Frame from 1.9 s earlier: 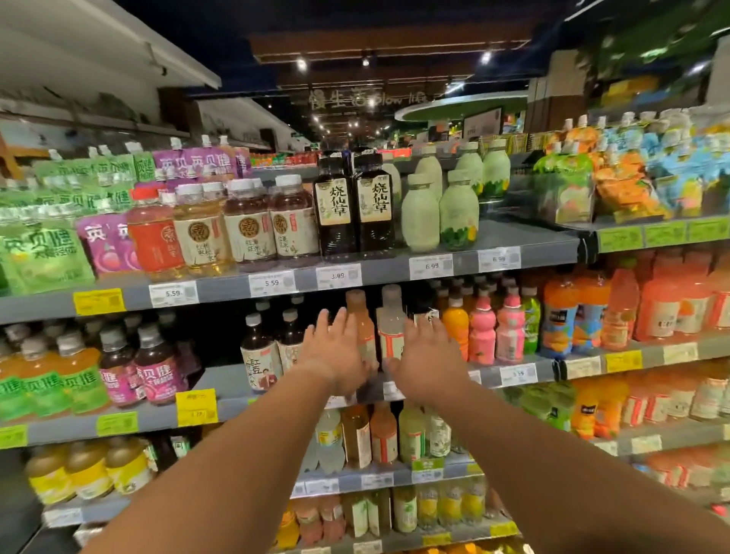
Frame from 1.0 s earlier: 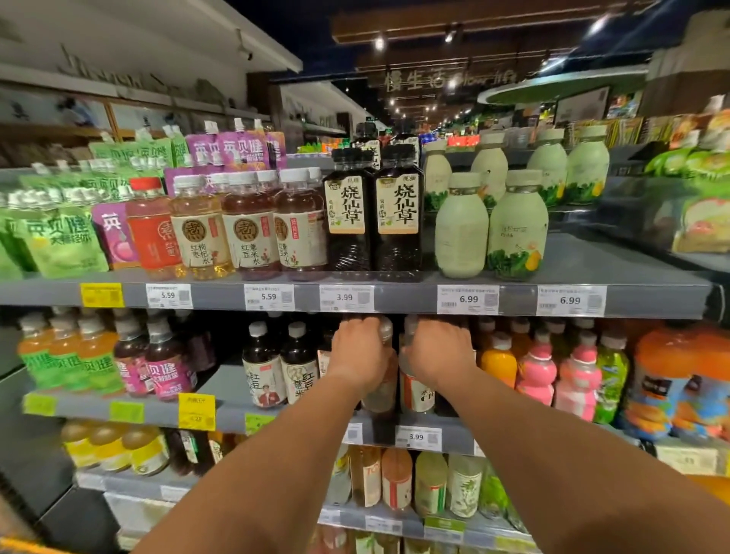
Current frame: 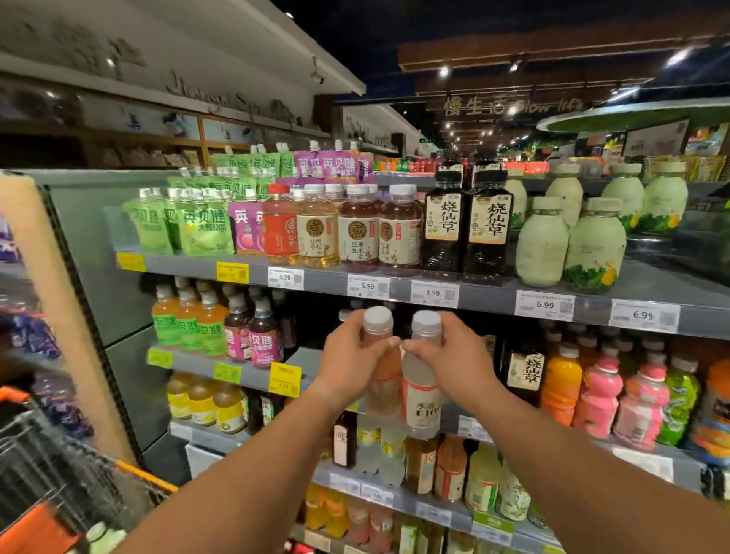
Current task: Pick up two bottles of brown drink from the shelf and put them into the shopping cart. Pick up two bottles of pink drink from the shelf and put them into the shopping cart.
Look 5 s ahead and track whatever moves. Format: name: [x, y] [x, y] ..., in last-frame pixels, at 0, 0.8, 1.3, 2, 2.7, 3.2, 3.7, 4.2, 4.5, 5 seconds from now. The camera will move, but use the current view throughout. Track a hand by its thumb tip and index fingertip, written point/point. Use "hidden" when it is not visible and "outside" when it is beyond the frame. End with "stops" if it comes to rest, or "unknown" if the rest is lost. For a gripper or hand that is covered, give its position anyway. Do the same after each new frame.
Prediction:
peach-brown drink bottle with white cap: [381, 363] outside outside outside outside stops
cloudy pale drink bottle with white cap: [423, 374] outside outside outside outside stops
left hand: [396, 337]/[386, 318] outside outside outside outside [95, 439]/[102, 407] [418, 503]/[418, 442] outside/[660, 504] [705, 514]/[688, 498] [650, 424]/[650, 416]
right hand: [402, 339]/[421, 322] outside outside outside outside/[9, 494] [138, 439]/[168, 421] [511, 551]/[542, 513] outside outside [715, 432]/outside

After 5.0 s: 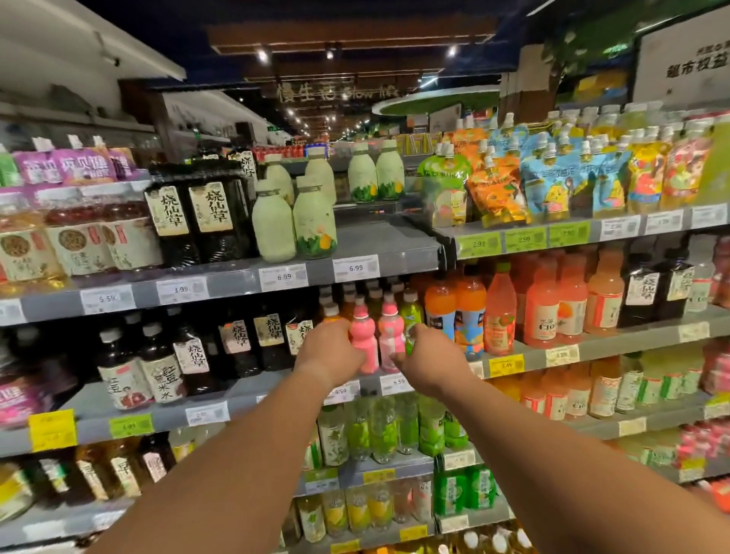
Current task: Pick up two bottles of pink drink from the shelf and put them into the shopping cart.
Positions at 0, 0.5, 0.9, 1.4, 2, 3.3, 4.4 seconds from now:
pink drink bottle: [363, 339] [366, 337] [374, 332] [348, 329] outside outside outside
pink drink bottle: [391, 336] [391, 334] [394, 325] [376, 317] [20, 503] outside outside
left hand: [359, 354]/[355, 349] [376, 326]/[360, 328] [377, 334]/[363, 326] [357, 328]/[346, 329] outside outside outside
right hand: [393, 346]/[410, 340] [387, 320]/[398, 322] [387, 329]/[401, 321] [368, 328]/[382, 316] outside/[16, 484] outside outside

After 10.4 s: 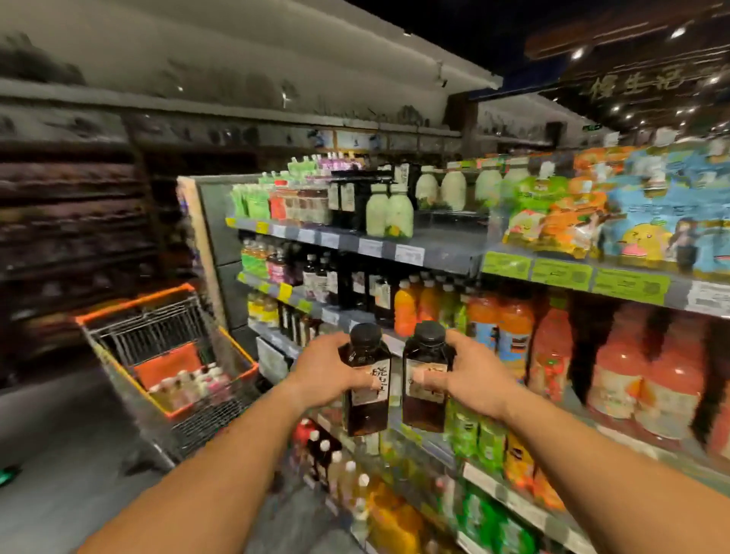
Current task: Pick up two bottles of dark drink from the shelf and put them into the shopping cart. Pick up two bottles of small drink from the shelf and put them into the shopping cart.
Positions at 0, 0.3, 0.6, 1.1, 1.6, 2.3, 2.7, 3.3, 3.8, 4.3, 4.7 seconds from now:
dark drink bottle with black cap: [366, 380] [226, 382] [171, 348] [147, 314] [156, 326] [180, 396] [182, 393] [181, 393] [181, 393] hidden hidden
dark drink bottle with black cap: [427, 377] [274, 368] [211, 335] [178, 303] [176, 317] [192, 387] [194, 387] [195, 387] [195, 387] hidden hidden
left hand: [378, 387]/[366, 361] [235, 385]/[229, 360] [177, 350]/[170, 336] [152, 316]/[144, 305] [163, 329]/[157, 320] [180, 396]/[176, 395] [176, 397]/[176, 392] [170, 369]/[163, 364] [154, 318]/[157, 304] [219, 286]/[226, 273] [304, 294]/[318, 280]
right hand: [411, 378]/[420, 341] [260, 369]/[274, 338] [203, 337]/[206, 316] [171, 306]/[180, 294] [172, 319]/[177, 310] [193, 387]/[191, 386] [198, 386]/[195, 383] [189, 361]/[186, 352] [173, 300]/[182, 295] [233, 279]/[248, 273] [317, 295]/[339, 294]

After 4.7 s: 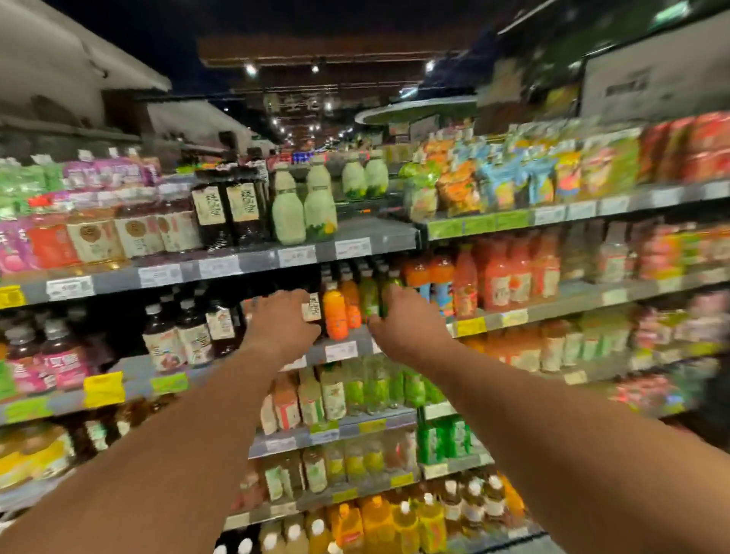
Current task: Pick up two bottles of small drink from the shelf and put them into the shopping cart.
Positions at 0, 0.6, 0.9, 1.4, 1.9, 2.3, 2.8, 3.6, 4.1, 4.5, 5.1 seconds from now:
small orange drink bottle: hidden [660, 248] [660, 248] [660, 248] [660, 248] [660, 248] [662, 246] [688, 240] [619, 323] [520, 439] outside
small green drink bottle: hidden [677, 247] [677, 247] [677, 247] [677, 247] [677, 247] [679, 245] [719, 227] [648, 302] [525, 393] [160, 524]
left hand: [314, 328]/[311, 307] [538, 305]/[526, 279] [650, 280]/[638, 258] [695, 257]/[691, 249] [704, 231]/[693, 224] [683, 232]/[661, 227] [678, 240]/[666, 235] [708, 229]/[694, 223] [640, 304]/[610, 298] [532, 407]/[498, 408] outside
right hand: [370, 310]/[386, 298] [609, 300]/[627, 289] [728, 276]/outside outside [720, 230]/[724, 228] [690, 230]/[688, 225] [676, 243]/[674, 235] [712, 224]/[706, 219] [647, 301]/[617, 285] [527, 400]/[501, 381] outside/[110, 537]

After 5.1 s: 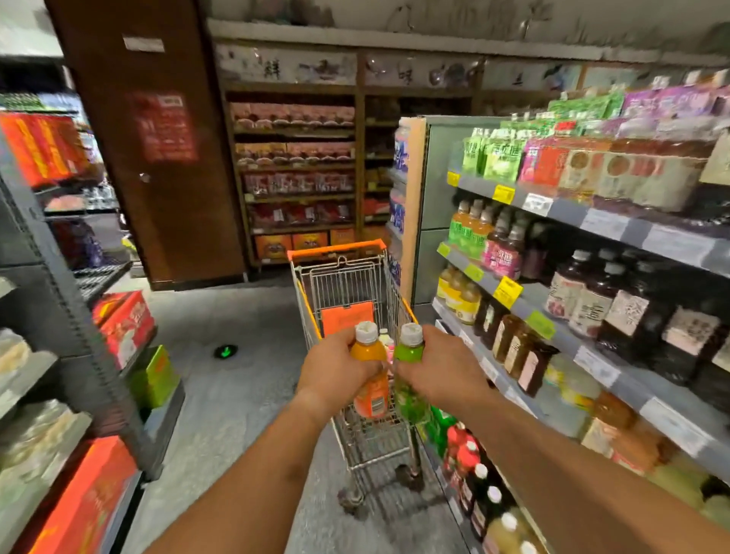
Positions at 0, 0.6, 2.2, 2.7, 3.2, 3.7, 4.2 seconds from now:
small orange drink bottle: [370, 370] [357, 304] [356, 362] [356, 343] hidden hidden hidden
small green drink bottle: [411, 372] [379, 301] [367, 361] [365, 337] hidden hidden hidden
left hand: [382, 366]/[376, 343] [367, 303]/[360, 292] [361, 363]/[352, 359] [357, 340]/[353, 337] [411, 285]/[407, 281] [466, 300]/[464, 294] [469, 347]/[474, 336]
right hand: [386, 362]/[395, 348] [368, 298]/[378, 292] [364, 366]/[370, 356] [368, 333]/[374, 328] [420, 276]/[434, 272] [473, 308]/[499, 309] [491, 376]/[534, 377]

